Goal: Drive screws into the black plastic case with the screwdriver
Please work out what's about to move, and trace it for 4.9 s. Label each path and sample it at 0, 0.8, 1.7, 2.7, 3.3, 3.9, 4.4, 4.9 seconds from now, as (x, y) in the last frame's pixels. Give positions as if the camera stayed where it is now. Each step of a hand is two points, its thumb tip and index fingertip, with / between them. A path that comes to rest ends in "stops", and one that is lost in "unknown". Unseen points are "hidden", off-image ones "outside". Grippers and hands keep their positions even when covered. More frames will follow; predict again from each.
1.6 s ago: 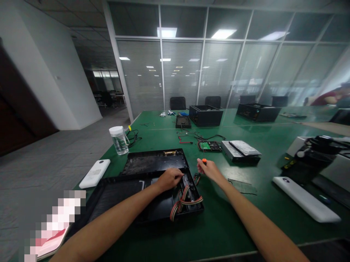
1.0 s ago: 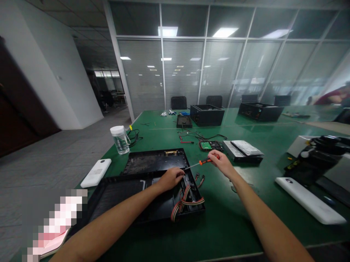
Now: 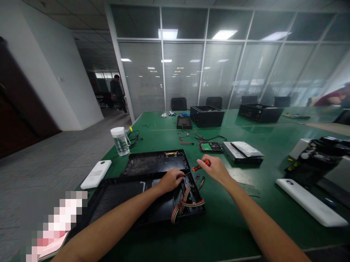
orange-handled screwdriver: (195, 169) (188, 164) (185, 166) (188, 169) (214, 165) (210, 238) (206, 208) (205, 184)
black plastic case with ribbon cable: (144, 199) (144, 199) (144, 199) (144, 199) (144, 199) (154, 206) (154, 195) (150, 159)
black plastic panel with small circuit board: (156, 162) (156, 162) (156, 162) (156, 162) (156, 162) (157, 163) (157, 156) (147, 190)
left hand: (183, 179)/(186, 179) (183, 178)/(185, 179) (181, 179)/(184, 180) (180, 180)/(183, 180) (165, 187)/(166, 187) (164, 175)/(164, 171) (163, 171)/(163, 167) (157, 222)/(157, 220)
right hand: (199, 161)/(203, 166) (186, 155)/(191, 156) (184, 156)/(188, 158) (189, 163)/(193, 163) (205, 169)/(209, 174) (216, 232)/(208, 223) (210, 209)/(205, 203) (187, 171)/(182, 166)

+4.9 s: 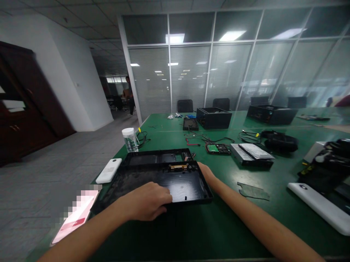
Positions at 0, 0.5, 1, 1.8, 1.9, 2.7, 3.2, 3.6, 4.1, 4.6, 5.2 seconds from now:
orange-handled screwdriver: (211, 183) (211, 167) (209, 165) (209, 166) (210, 165) (206, 154) (203, 168) (203, 167) (192, 161) stops
black plastic panel with small circuit board: (156, 185) (154, 196) (158, 192) stops
left hand: (166, 213)/(166, 211) (162, 222)/(164, 219) (183, 178)/(183, 179) (188, 172)/(187, 174) (189, 173)/(188, 175) (189, 174)/(190, 178) (188, 175)/(189, 173) stops
right hand: (194, 170)/(188, 166) (214, 169)/(212, 168) (207, 164)/(209, 170) (205, 165)/(208, 171) (206, 164)/(209, 171) (212, 161)/(212, 158) (209, 161)/(210, 165) (209, 161)/(209, 165) (191, 154)/(193, 155) (191, 151)/(196, 153) (190, 151)/(194, 153)

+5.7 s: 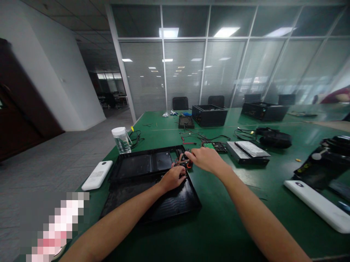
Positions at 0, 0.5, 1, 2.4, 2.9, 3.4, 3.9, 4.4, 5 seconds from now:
orange-handled screwdriver: (189, 164) (188, 167) (219, 150) (210, 208) (204, 166) (211, 163) (200, 170) (203, 165) (208, 156)
black plastic case with ribbon cable: (152, 162) (152, 162) (152, 162) (147, 171) (152, 208) (148, 201) stops
black plastic panel with small circuit board: (152, 198) (152, 198) (152, 198) (163, 196) (163, 162) stops
left hand: (185, 178)/(186, 173) (185, 178)/(186, 174) (186, 179)/(187, 179) (165, 184)/(163, 180) (165, 240)/(165, 237) (173, 209)/(168, 207) (169, 175)/(171, 176) (188, 174)/(189, 174) (186, 178)/(188, 179)
right hand: (188, 154)/(193, 156) (185, 159)/(190, 159) (228, 155)/(224, 158) (210, 203)/(206, 203) (203, 170)/(196, 160) (209, 164)/(208, 166) (196, 171)/(199, 177) (201, 165)/(204, 173) (210, 166)/(208, 159)

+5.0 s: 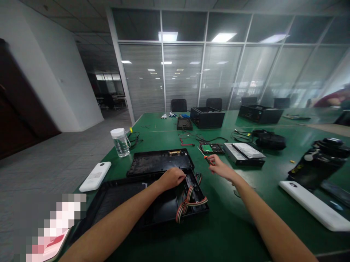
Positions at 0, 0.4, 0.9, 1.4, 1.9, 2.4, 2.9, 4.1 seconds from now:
orange-handled screwdriver: (206, 157) (205, 167) (199, 169) (190, 165) (187, 163) (188, 164) (189, 165) (200, 215)
left hand: (184, 178)/(186, 180) (184, 178)/(187, 177) (184, 178)/(187, 177) (184, 178)/(186, 178) (184, 178)/(186, 179) (184, 178)/(185, 179) (184, 179)/(185, 178) (175, 163)/(170, 167)
right hand: (207, 166)/(206, 160) (215, 156)/(214, 160) (207, 160)/(206, 163) (185, 156)/(191, 156) (182, 155)/(187, 154) (182, 153)/(189, 153) (186, 153)/(190, 155) (197, 208)/(197, 208)

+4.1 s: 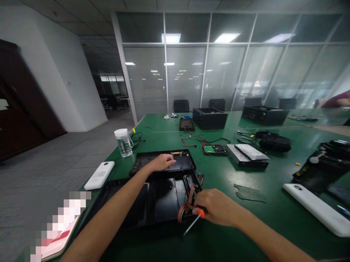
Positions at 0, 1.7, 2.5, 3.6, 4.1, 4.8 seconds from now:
orange-handled screwdriver: (200, 215) (210, 171) (208, 172) (209, 173) (201, 171) (200, 172)
black plastic case with ribbon cable: (149, 199) (154, 164) stops
black plastic panel with small circuit board: (163, 162) (154, 200) stops
left hand: (176, 164)/(172, 167) (174, 216)/(168, 214) (189, 182)/(190, 183) (187, 180)/(187, 181) stops
right hand: (197, 208)/(198, 208) (208, 172)/(204, 166) (205, 171)/(200, 165) (213, 162)/(213, 164) (210, 164)/(209, 165) (206, 168)/(206, 167)

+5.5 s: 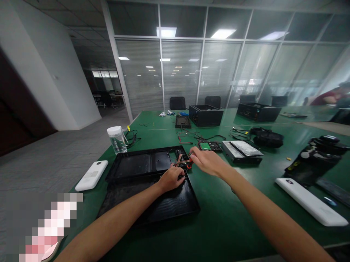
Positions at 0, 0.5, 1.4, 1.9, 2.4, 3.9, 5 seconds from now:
orange-handled screwdriver: (189, 165) (188, 164) (188, 165) (201, 154) (211, 160) hidden (197, 173)
black plastic case with ribbon cable: (150, 163) (150, 163) (150, 163) (150, 163) (150, 163) (151, 195) (143, 195)
left hand: (184, 179)/(184, 177) (184, 179)/(184, 177) (184, 179)/(184, 177) (185, 179)/(185, 179) (186, 178)/(186, 176) (153, 231)/(156, 224) (168, 181)/(168, 183)
right hand: (191, 156)/(192, 157) (182, 154)/(190, 154) (184, 155)/(193, 155) (211, 150)/(208, 154) (201, 163)/(200, 170) unknown

